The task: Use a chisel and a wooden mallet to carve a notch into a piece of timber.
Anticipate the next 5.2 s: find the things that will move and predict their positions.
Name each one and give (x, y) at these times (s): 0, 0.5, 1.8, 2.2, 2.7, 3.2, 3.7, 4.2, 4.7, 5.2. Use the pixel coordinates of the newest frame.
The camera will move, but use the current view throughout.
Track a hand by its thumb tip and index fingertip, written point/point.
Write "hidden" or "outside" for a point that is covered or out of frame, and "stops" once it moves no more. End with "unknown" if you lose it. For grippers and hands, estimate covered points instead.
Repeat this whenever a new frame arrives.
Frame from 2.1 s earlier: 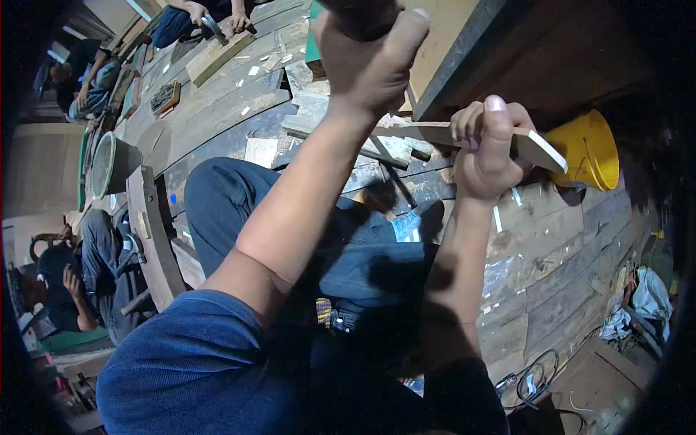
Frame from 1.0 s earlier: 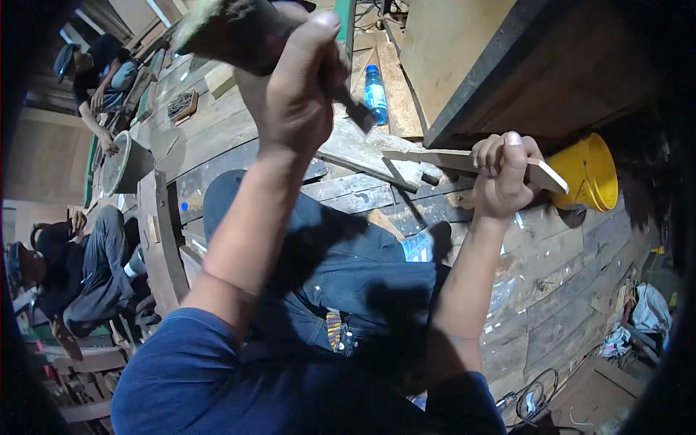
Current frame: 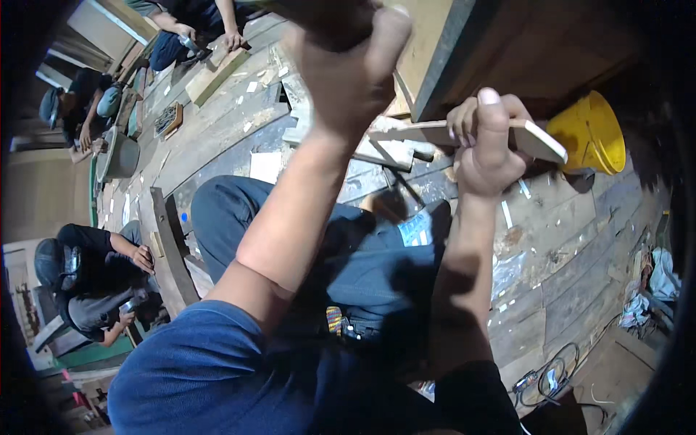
wooden-handled chisel: (332, 20) (388, 35) (398, 56) (393, 32) (422, 64) (246, 117) (238, 155) (239, 158) (242, 158) (246, 155)
thin wooden slat: (444, 133) (436, 131) (442, 131) (442, 127) (442, 125) (440, 122) (440, 135) (442, 149) (441, 148) (439, 145)
left hand: (399, 23)/(406, 28) (435, 42)/(417, 39) (438, 69)/(430, 46) (437, 43)/(417, 33) (432, 65)/(419, 46) (230, 84)/(228, 90) (226, 123)/(222, 129) (229, 126)/(224, 130) (230, 123)/(227, 130) (234, 122)/(230, 126)
right hand: (490, 93)/(482, 122) (483, 93)/(477, 121) (481, 86)/(478, 116) (487, 84)/(483, 114) (483, 80)/(482, 112) (522, 93)/(513, 110) (519, 134)/(510, 129) (518, 173)/(511, 174) (522, 174)/(512, 176) (532, 176)/(516, 171)

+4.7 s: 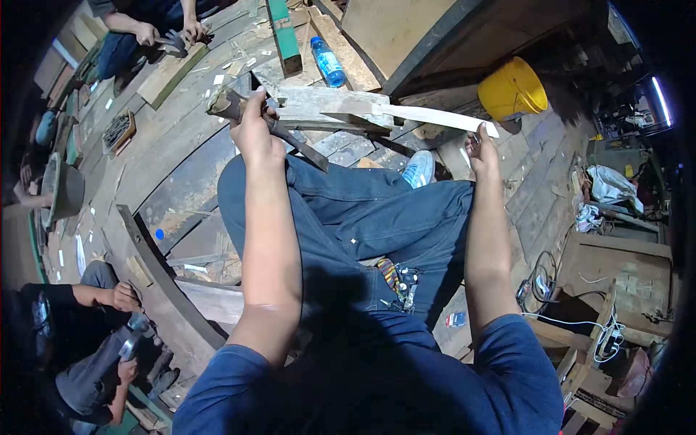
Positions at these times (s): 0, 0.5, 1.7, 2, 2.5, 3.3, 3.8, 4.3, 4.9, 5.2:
thin wooden slat: (418, 114) (414, 112) (418, 112) (417, 112) (416, 112) (415, 114) (418, 113) (414, 113) (426, 130) (434, 154)
right hand: (484, 122)/(475, 126) (491, 123)/(476, 123) (496, 118)/(484, 117) (490, 117)/(485, 116) (499, 119)/(489, 109) (512, 128)/(492, 112) (513, 127)/(492, 111) (500, 120)/(492, 117) (523, 124)/(511, 122) (514, 136)/(508, 135)

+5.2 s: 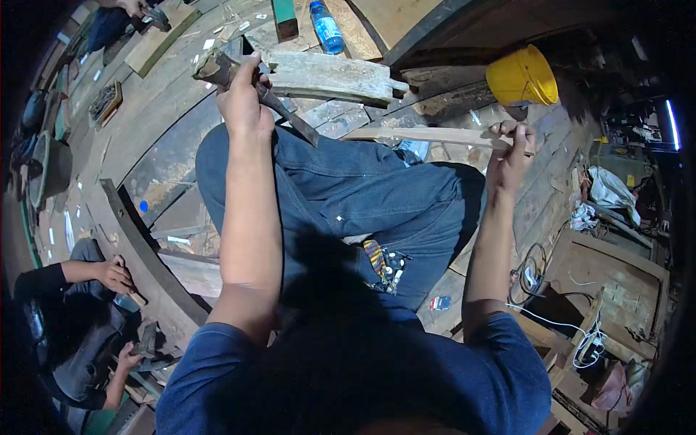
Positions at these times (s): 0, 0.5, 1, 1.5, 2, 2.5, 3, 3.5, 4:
wooden-handled chisel: (264, 96) (262, 99) (267, 96) (256, 94) outside outside outside outside outside
thin wooden slat: (433, 135) (418, 90) (400, 67) (424, 44) (439, 57) (438, 56) (439, 61) (450, 66) (449, 64)
left hand: (255, 56)/(246, 62) (255, 60)/(245, 65) (260, 57)/(250, 62) (235, 54)/(236, 63) outside outside outside outside outside
right hand: (523, 127)/(516, 125) (460, 37)/(466, 33) (425, 7)/(435, 16) outside/(482, 11) (470, 13)/(480, 41) (473, 17)/(487, 42) (459, 23)/(478, 49) (482, 35)/(502, 60) (483, 38)/(503, 63)

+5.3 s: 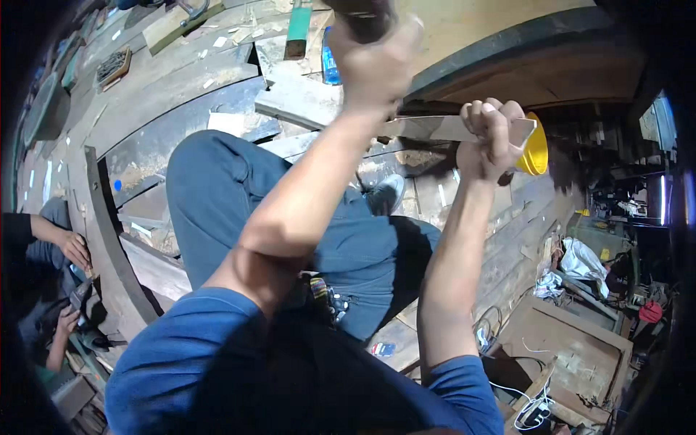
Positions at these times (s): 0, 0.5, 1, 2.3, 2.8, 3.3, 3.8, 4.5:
wooden-handled chisel: (368, 22) (405, 40) (357, 11) (393, 23) (314, 34) (260, 62) (320, 45) (363, 24)
thin wooden slat: (444, 128) (435, 120) (427, 118) (428, 126) (420, 123) (411, 96) (401, 105) (428, 121)
left hand: (397, 19)/(402, 26) (435, 46)/(425, 48) (408, 5)/(393, 21) (427, 37)/(416, 33) outside (253, 18)/(262, 21) (354, 8)/(351, 12) (411, 31)/(401, 34)
right hand: (490, 105)/(502, 132) (463, 91)/(484, 121) (462, 88)/(482, 118) (456, 102)/(481, 125) (493, 95)/(472, 103) (498, 52)/(431, 55) (447, 47)/(442, 80) (484, 84)/(479, 114)

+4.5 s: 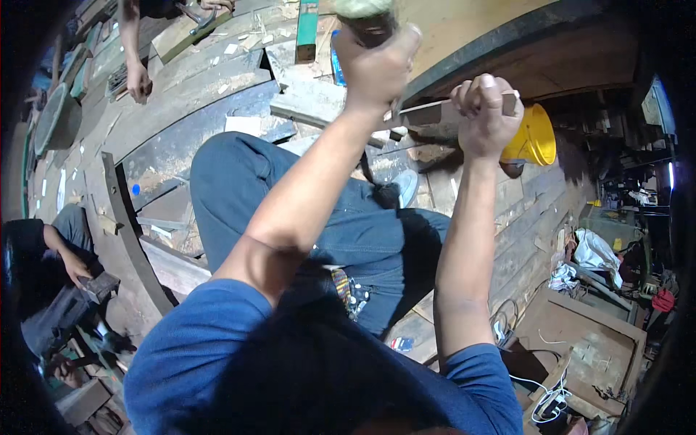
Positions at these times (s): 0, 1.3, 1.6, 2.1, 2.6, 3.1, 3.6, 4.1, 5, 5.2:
wooden-handled chisel: (370, 27) (344, 27) (342, 25) (372, 28) (406, 22) (386, 19) (342, 44) (390, 50) (424, 57) (381, 41)
thin wooden slat: (435, 113) (432, 117) (432, 114) (440, 117) (439, 117) (437, 120) (447, 125) (426, 108) (453, 118) (451, 117)
left hand: (414, 31)/(405, 34) (391, 24)/(407, 35) (405, 38)/(402, 41) (399, 25)/(402, 35) (426, 13)/(421, 26) (445, 18)/(441, 35) (349, 22)/(355, 16) (408, 48)/(404, 48) (439, 65)/(430, 56) (439, 62)/(435, 51)
right hand: (484, 76)/(481, 104) (474, 82)/(479, 115) (467, 83)/(461, 100) (486, 89)/(487, 118) (491, 90)/(491, 119) (477, 97)/(470, 115) (487, 103)/(482, 123) (465, 80)/(459, 97) (506, 90)/(501, 113) (504, 90)/(499, 113)

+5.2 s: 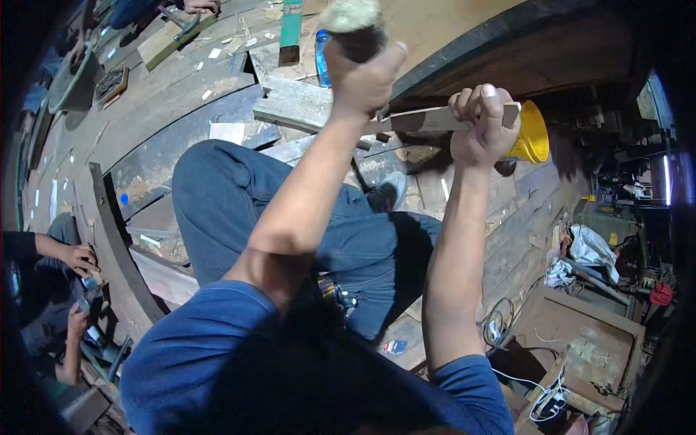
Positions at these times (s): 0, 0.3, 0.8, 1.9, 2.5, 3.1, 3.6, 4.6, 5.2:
wooden-handled chisel: (359, 41) (375, 28) (376, 24) (419, 63) (388, 49) (374, 42) (350, 23) (350, 46) (307, 31)
thin wooden slat: (435, 119) (438, 120) (437, 114) (435, 108) (433, 114) (420, 108) (418, 113) (387, 97) (389, 99)
left hand: (421, 61)/(417, 49) (430, 58)/(425, 45) (422, 51)/(413, 51) (427, 62)/(418, 45) (421, 51)/(414, 51) (406, 49)/(399, 43) (380, 30)/(376, 28) (374, 46)/(363, 37) (342, 26)/(334, 31)
right hand: (491, 88)/(486, 113) (488, 86)/(484, 112) (491, 81)/(486, 108) (476, 68)/(469, 92) (491, 80)/(486, 103) (466, 66)/(465, 93) (476, 77)/(470, 103) (423, 43)/(433, 73) (433, 52)/(435, 78)

